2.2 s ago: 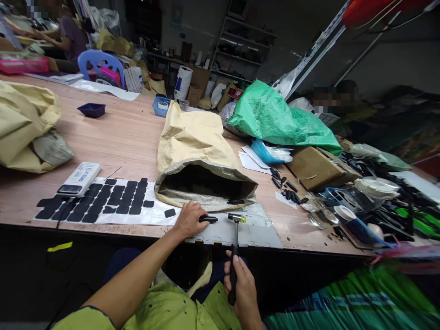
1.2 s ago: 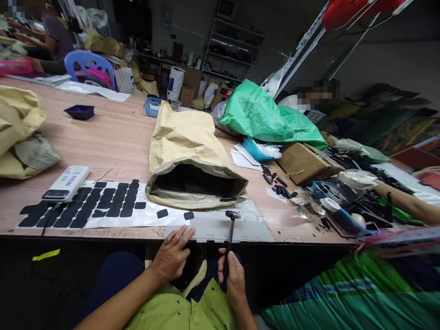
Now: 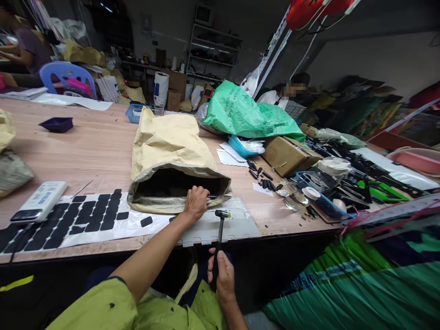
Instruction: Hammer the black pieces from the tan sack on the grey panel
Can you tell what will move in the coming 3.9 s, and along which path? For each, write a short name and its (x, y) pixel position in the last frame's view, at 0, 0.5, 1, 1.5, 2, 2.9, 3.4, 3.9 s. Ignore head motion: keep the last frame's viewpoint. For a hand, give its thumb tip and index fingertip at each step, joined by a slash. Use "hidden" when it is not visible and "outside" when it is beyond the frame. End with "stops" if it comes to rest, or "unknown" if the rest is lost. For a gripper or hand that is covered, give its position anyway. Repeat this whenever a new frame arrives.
small hammer with black grip: (219, 247) (218, 247) (212, 246) (208, 244) (219, 246) (220, 241) stops
black oblong plastic piece: (212, 201) (191, 217) (190, 217) (190, 218) (191, 218) (189, 245) hidden hidden
left hand: (207, 199)/(208, 196) (191, 221)/(192, 215) (191, 221)/(191, 217) (191, 221)/(192, 218) (191, 222)/(191, 218) (187, 253)/(189, 246) (185, 257)/(188, 251) (217, 196)/(216, 196)
right hand: (220, 252)/(210, 252) (215, 253)/(210, 251) (209, 260)/(212, 249) (205, 259)/(207, 248) (216, 248)/(213, 246) (220, 238)/(214, 244) (220, 238)/(212, 246) (220, 238)/(211, 248)

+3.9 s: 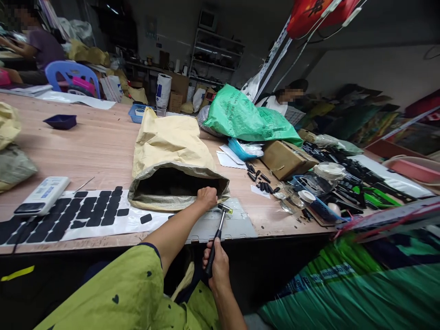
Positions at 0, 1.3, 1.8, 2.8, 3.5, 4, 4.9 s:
small hammer with black grip: (217, 237) hidden (208, 248) (217, 248) (216, 247) stops
left hand: (216, 196)/(214, 196) (189, 221)/(190, 218) (189, 221)/(190, 218) (189, 224)/(190, 221) (181, 251)/(185, 244) (193, 193)/(195, 188) (189, 222)/(190, 218)

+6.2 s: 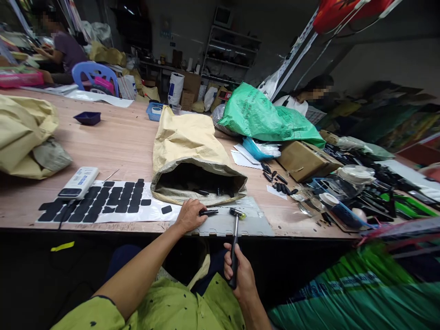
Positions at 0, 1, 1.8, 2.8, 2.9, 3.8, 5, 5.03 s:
small hammer with black grip: (235, 244) hidden (234, 244) (225, 238) (224, 238) (222, 238) (228, 240) (228, 240)
black oblong plastic piece: hidden hidden (200, 193) (201, 208) (202, 209) (202, 209) hidden hidden
left hand: (205, 216)/(206, 212) (191, 261)/(194, 257) (200, 196)/(200, 190) (201, 212)/(202, 207) (202, 212)/(203, 208) (202, 212)/(203, 208) (187, 261)/(188, 257) (187, 260)/(188, 257)

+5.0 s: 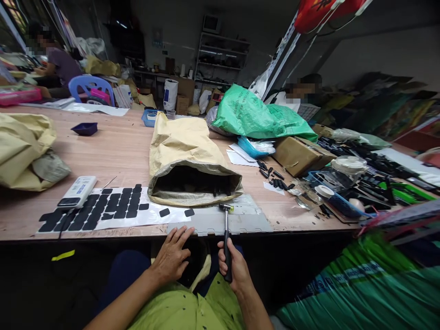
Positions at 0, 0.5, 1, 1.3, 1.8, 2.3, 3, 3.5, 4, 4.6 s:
small hammer with black grip: (227, 239) (227, 240) (226, 240) (226, 239) (226, 239) (222, 237) (214, 237) (234, 236) stops
black oblong plastic piece: hidden hidden hidden (204, 192) (201, 210) (201, 209) (202, 210) (202, 211) (202, 223) hidden
left hand: (187, 262)/(188, 259) (194, 253)/(194, 248) (203, 190)/(203, 189) (204, 197)/(203, 194) (203, 213)/(202, 208) (202, 213)/(201, 210) (202, 213)/(202, 209) (203, 214)/(201, 212) (202, 227)/(201, 223) (207, 215)/(207, 212)
right hand: (229, 237)/(219, 244) (228, 237)/(219, 245) (228, 237)/(220, 246) (228, 237)/(219, 246) (224, 238)/(219, 241) (221, 247)/(218, 244) (213, 246)/(211, 242) (233, 234)/(226, 236) (233, 232)/(226, 239) (234, 232)/(227, 240)

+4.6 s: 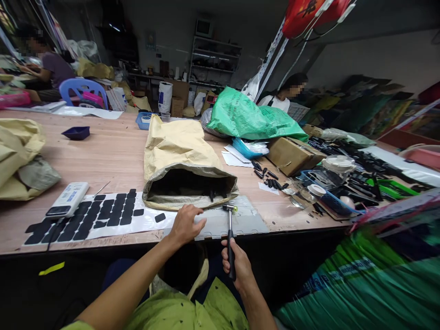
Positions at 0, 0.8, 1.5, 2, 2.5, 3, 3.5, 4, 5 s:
small hammer with black grip: (230, 239) (230, 239) (227, 238) (218, 238) (218, 238) (232, 240) (231, 240) (230, 239) (224, 233)
black oblong plastic piece: (212, 195) (204, 204) (199, 215) (199, 215) (199, 215) (200, 218) hidden hidden hidden
left hand: (204, 219)/(204, 216) (203, 207)/(202, 205) (198, 217)/(198, 215) (199, 218)/(198, 215) (199, 218)/(199, 216) (199, 222)/(198, 218) (200, 268)/(201, 250) (170, 189)/(165, 191) (198, 217)/(200, 212)
right hand: (231, 236)/(224, 243) (230, 236)/(223, 244) (224, 243)/(220, 247) (217, 251)/(214, 249) (217, 247)/(213, 249) (230, 238)/(224, 247) (231, 238)/(224, 247) (230, 238)/(224, 247) (225, 241)/(221, 249)

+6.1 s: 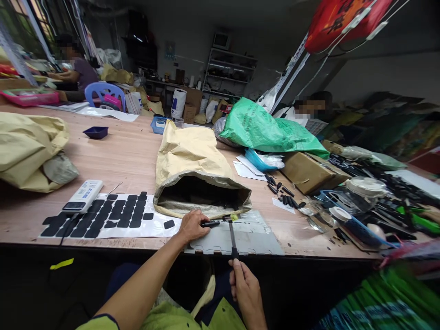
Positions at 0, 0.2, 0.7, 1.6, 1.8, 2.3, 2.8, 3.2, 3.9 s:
small hammer with black grip: (234, 249) (241, 256) (241, 256) (240, 256) (240, 255) (240, 255) (234, 255) (229, 255) (243, 256)
black oblong plastic piece: (210, 224) (210, 225) (209, 259) hidden hidden hidden hidden hidden hidden
black oblong plastic piece: hidden hidden hidden hidden (187, 203) (209, 223) stops
left hand: (207, 228)/(210, 223) (208, 228)/(210, 223) (205, 265)/(209, 257) (178, 191)/(176, 188) (185, 206)/(186, 200) (207, 226)/(209, 218) (209, 226)/(209, 222) stops

